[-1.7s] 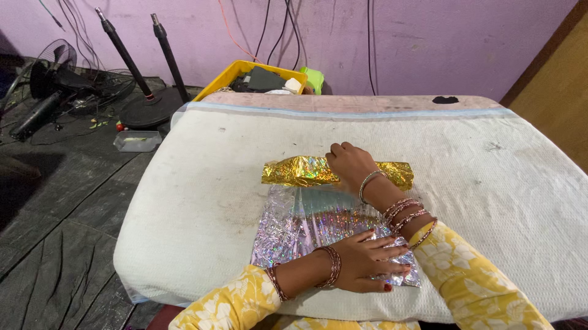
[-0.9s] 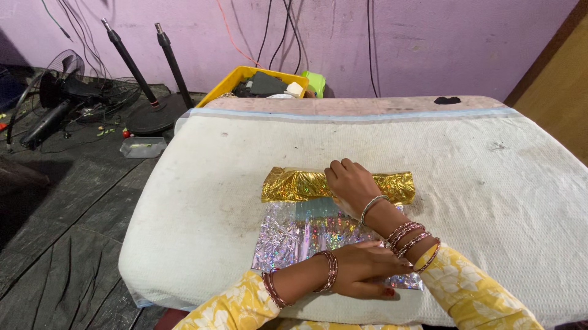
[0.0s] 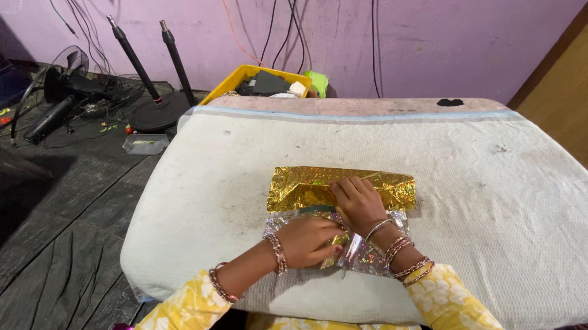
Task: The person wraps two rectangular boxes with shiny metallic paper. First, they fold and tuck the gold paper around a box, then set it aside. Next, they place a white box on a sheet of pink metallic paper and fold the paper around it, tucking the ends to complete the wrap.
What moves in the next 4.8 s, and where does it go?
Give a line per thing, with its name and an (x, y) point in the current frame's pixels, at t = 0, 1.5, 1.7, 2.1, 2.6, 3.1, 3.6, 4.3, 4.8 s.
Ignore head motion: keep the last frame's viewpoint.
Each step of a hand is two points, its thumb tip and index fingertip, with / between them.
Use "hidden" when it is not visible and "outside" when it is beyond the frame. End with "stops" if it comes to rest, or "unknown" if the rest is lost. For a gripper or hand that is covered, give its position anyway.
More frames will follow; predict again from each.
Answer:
left hand: (339, 250)/(341, 235) (335, 263)/(341, 256) (331, 282)/(338, 266) (304, 291)/(321, 266) (269, 261)/(280, 255) (255, 267)/(267, 264) (372, 256)/(383, 250) (382, 302)/(404, 277) (382, 313)/(402, 273)
right hand: (339, 207)/(333, 183) (338, 210)/(329, 190) (337, 216)/(329, 191) (371, 247)/(364, 228) (414, 271)/(400, 261) (425, 282)/(407, 264) (433, 293)/(410, 271) (354, 213)/(340, 176) (354, 221)/(344, 174)

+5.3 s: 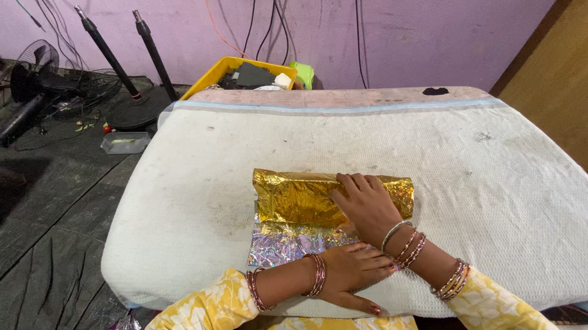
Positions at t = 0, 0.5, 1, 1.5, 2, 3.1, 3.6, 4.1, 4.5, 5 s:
left hand: (376, 315)/(392, 265) (371, 328)/(391, 278) (289, 300)/(296, 252) (299, 230)/(298, 197) (293, 226)/(290, 197) (260, 217)/(260, 215) (306, 230)/(299, 192) (305, 219)/(300, 195) (303, 209)/(300, 196) (298, 204)/(300, 196)
right hand: (339, 229)/(333, 191) (361, 237)/(337, 218) (360, 232)/(348, 202) (373, 235)/(374, 200) (384, 236)/(383, 200) (407, 231)/(407, 220) (409, 229)/(409, 220) (411, 225)/(411, 218) (411, 222)/(414, 215) (413, 220)/(415, 214)

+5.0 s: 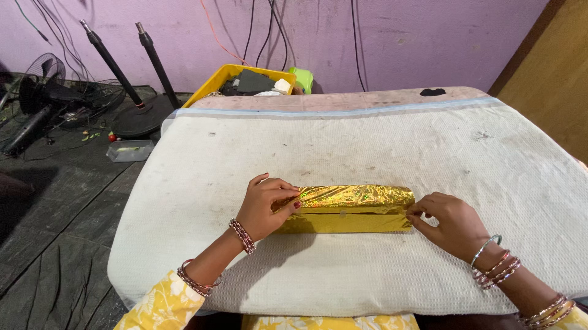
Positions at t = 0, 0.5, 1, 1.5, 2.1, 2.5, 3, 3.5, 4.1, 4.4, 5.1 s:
left hand: (297, 206)/(298, 198) (298, 204)/(298, 198) (297, 206)/(299, 199) (297, 208)/(299, 201) (298, 207)/(299, 199) (295, 207)/(296, 192) (244, 214)/(246, 192) (260, 219)/(254, 192) (256, 235)/(253, 193) (259, 230)/(262, 201) (283, 237)/(272, 195)
right hand: (411, 219)/(413, 212) (399, 213)/(403, 192) (345, 222)/(355, 203) (345, 214)/(357, 203) (346, 211)/(355, 205) (355, 209)/(355, 199) (374, 232)/(381, 220) (359, 234)/(364, 223) (365, 230)/(372, 221) (381, 225)/(389, 219) (382, 239)/(409, 193)

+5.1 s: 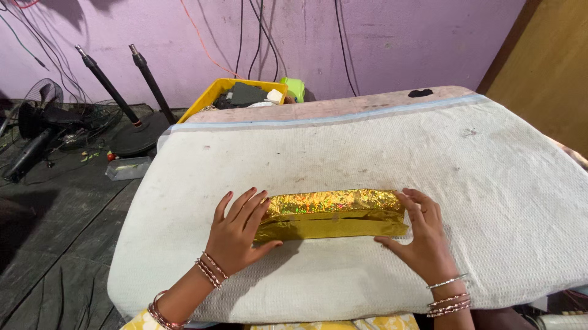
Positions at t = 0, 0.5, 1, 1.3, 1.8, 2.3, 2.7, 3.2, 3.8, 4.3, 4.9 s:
gold metallic wrapping paper: (329, 214) (328, 211) (325, 211) (320, 205) (323, 214) (329, 208) (327, 208) (330, 210) (330, 207) stops
left hand: (279, 242)/(266, 201) (279, 228)/(282, 200) (289, 223)/(285, 199) (293, 216)/(283, 183) (299, 218)/(291, 216) (301, 237)/(298, 219) (308, 282)/(322, 242) (284, 242)/(319, 235) (301, 235)/(319, 236) (307, 246)/(316, 237) (308, 250)/(312, 241)
right hand: (376, 237)/(398, 190) (401, 223)/(412, 198) (378, 244)/(386, 226) (347, 254)/(356, 238) (361, 231)/(350, 221) (365, 234)/(364, 214) (347, 252)/(335, 231) (370, 242)/(345, 230) (377, 241)/(344, 237) (372, 243)/(345, 237) (363, 248)/(349, 240)

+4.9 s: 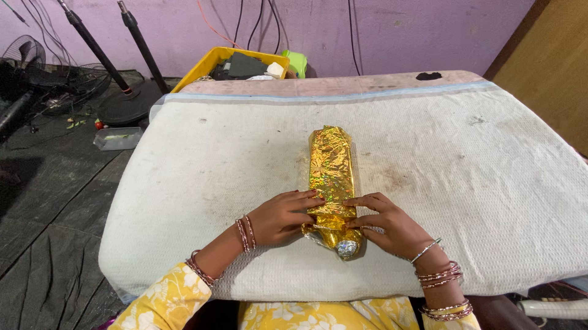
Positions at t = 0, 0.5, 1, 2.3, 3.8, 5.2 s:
gold metallic wrapping paper: (333, 189) (332, 188) (332, 188) (331, 181) stops
left hand: (306, 234)/(310, 225) (320, 225)/(322, 213) (324, 224)/(325, 217) (328, 235)/(330, 226) (323, 227)/(325, 209) (314, 229)/(321, 209)
right hand: (361, 234)/(348, 227) (358, 235)/(346, 228) (354, 236)/(346, 227) (347, 227)/(341, 216) (338, 212)/(335, 205) (332, 196)/(335, 186)

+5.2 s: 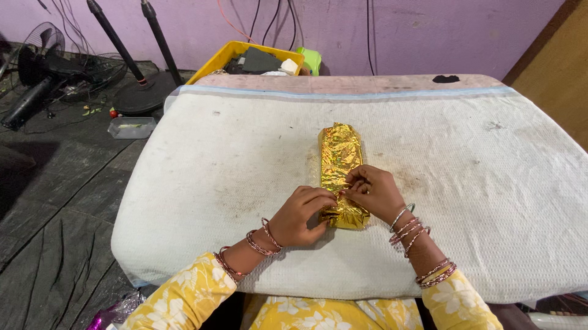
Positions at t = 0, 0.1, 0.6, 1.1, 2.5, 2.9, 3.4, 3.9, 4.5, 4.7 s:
gold metallic wrapping paper: (342, 176) (342, 176) (343, 176) (343, 177) (335, 176) (326, 175) (322, 173) (331, 171) stops
left hand: (326, 225)/(334, 206) (327, 226)/(334, 205) (328, 207)/(328, 184) (344, 237)/(345, 204) (338, 192)/(335, 156) (308, 177)/(339, 161) (311, 220)/(333, 172) (296, 203)/(317, 162) (308, 198)/(332, 191) (304, 194)/(327, 183)
right hand: (345, 194)/(349, 184) (347, 192)/(348, 180) (366, 175)/(374, 158) (364, 172)/(366, 165) (411, 156)/(403, 160) (425, 157)/(417, 157) (371, 194)/(357, 172) (369, 199)/(347, 181) (366, 194)/(336, 177) (364, 195)/(339, 180)

